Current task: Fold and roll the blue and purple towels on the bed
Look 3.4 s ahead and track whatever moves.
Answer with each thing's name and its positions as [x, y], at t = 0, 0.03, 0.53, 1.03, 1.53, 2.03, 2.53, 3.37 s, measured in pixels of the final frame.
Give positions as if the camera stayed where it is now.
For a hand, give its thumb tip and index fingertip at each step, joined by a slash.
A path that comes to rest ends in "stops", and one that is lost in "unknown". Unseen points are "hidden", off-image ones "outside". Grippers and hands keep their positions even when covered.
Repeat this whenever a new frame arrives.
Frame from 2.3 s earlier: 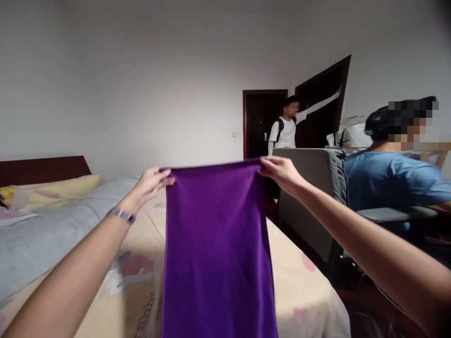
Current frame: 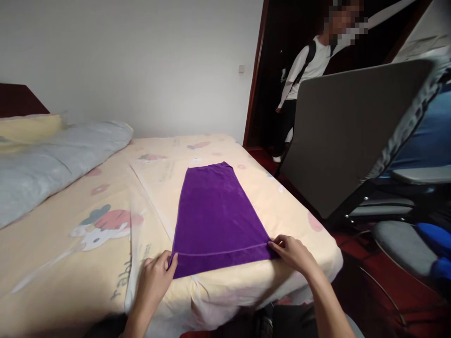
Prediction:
purple towel: [217, 218] [217, 217] [215, 219] [214, 210] [213, 208] [215, 209] [216, 215] [213, 221]
left hand: [176, 257]/[174, 265] [176, 257]/[173, 265] [178, 274]/[186, 263] [174, 250]/[175, 253] [176, 244]/[172, 250] [174, 242]/[171, 247] [174, 256]/[169, 264] [170, 260]/[162, 261]
right hand: [269, 241]/[272, 248] [269, 242]/[273, 248] [273, 255]/[261, 245] [266, 234]/[261, 236] [261, 228]/[261, 227] [263, 226]/[263, 228] [268, 235]/[267, 237] [269, 242]/[269, 237]

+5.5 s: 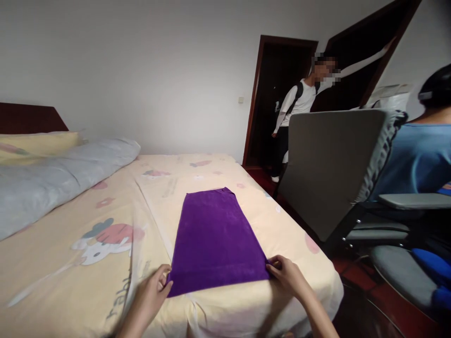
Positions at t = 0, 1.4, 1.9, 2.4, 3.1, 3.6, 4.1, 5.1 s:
purple towel: [216, 240] [214, 229] [214, 228] [214, 242] [213, 231] [211, 231] [211, 228] [213, 240]
right hand: [268, 262]/[268, 262] [259, 245]/[258, 242] [261, 244]/[260, 239] [265, 262]/[263, 257] [263, 244]/[259, 241] [255, 244]/[254, 242] [258, 235]/[259, 233] [269, 265]/[256, 252]

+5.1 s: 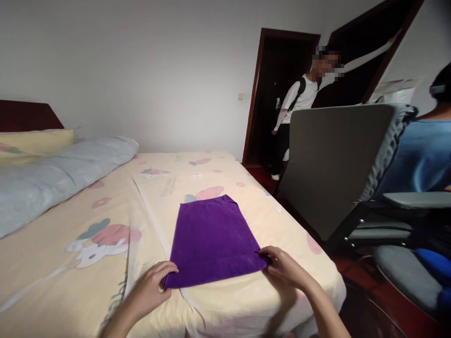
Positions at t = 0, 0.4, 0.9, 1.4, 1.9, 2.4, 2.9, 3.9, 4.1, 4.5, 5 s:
purple towel: [213, 242] [211, 230] [212, 230] [214, 251] [213, 249] [212, 248] [212, 239] [212, 234] [212, 234] [216, 261] [215, 260]
left hand: [163, 289]/[179, 275] [172, 252]/[171, 251] [179, 246]/[172, 251] [170, 274]/[166, 273] [207, 288]/[213, 262] [183, 298]/[192, 268] [172, 265]/[175, 257] [175, 249]/[169, 257] [175, 249]/[166, 254] [173, 284]/[164, 286] [186, 282]/[189, 282]
right hand: [271, 267]/[257, 254] [259, 236]/[257, 237] [255, 237]/[256, 233] [264, 257]/[264, 253] [218, 278]/[213, 255] [251, 282]/[243, 252] [263, 249]/[256, 244] [255, 237]/[253, 236] [255, 237]/[254, 235] [270, 267]/[268, 263] [227, 230]/[227, 223]

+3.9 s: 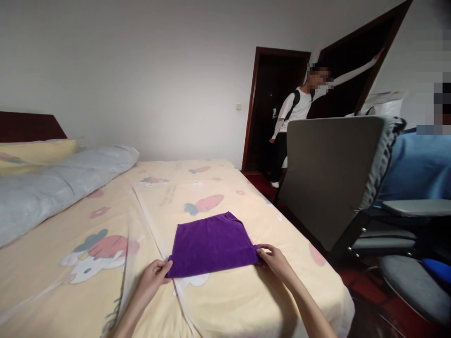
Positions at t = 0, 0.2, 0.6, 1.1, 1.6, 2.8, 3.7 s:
purple towel: [212, 245] [212, 245] [216, 274] [215, 273] [215, 272] [215, 261] [212, 257]
left hand: [174, 262]/[168, 270] [174, 261]/[165, 267] [172, 300]/[162, 302] [185, 298]/[188, 298] [164, 323]/[181, 298] [170, 273]/[170, 267] [169, 264]/[174, 260]
right hand: [257, 248]/[255, 247] [257, 248]/[255, 246] [273, 281]/[271, 276] [228, 241]/[227, 233] [260, 270]/[251, 262] [262, 260]/[259, 252] [257, 249]/[252, 248]

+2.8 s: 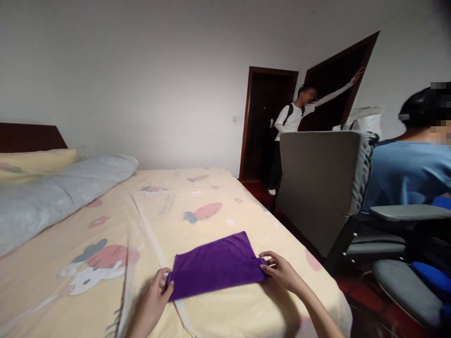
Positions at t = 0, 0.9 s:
right hand: [261, 266]/[258, 259] [256, 255]/[251, 255]

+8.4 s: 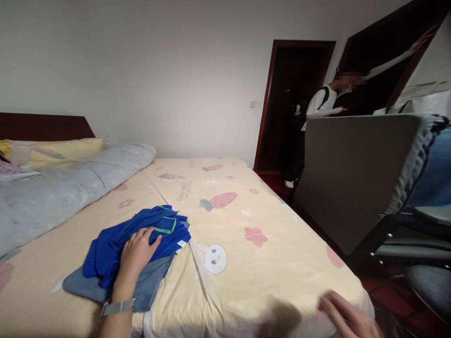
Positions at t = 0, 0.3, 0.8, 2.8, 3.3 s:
blue towel with green trim: [153, 226] [154, 227] [199, 260] [237, 293] [234, 292]
left hand: [156, 240]/[153, 233] [155, 237]/[150, 231] [233, 288]/[242, 283] [179, 270]/[184, 272] [216, 241]/[217, 240]
right hand: [287, 278]/[291, 295] [237, 256]/[240, 267] [229, 250]/[223, 258] [314, 330]/[306, 331] [279, 245]/[278, 246]

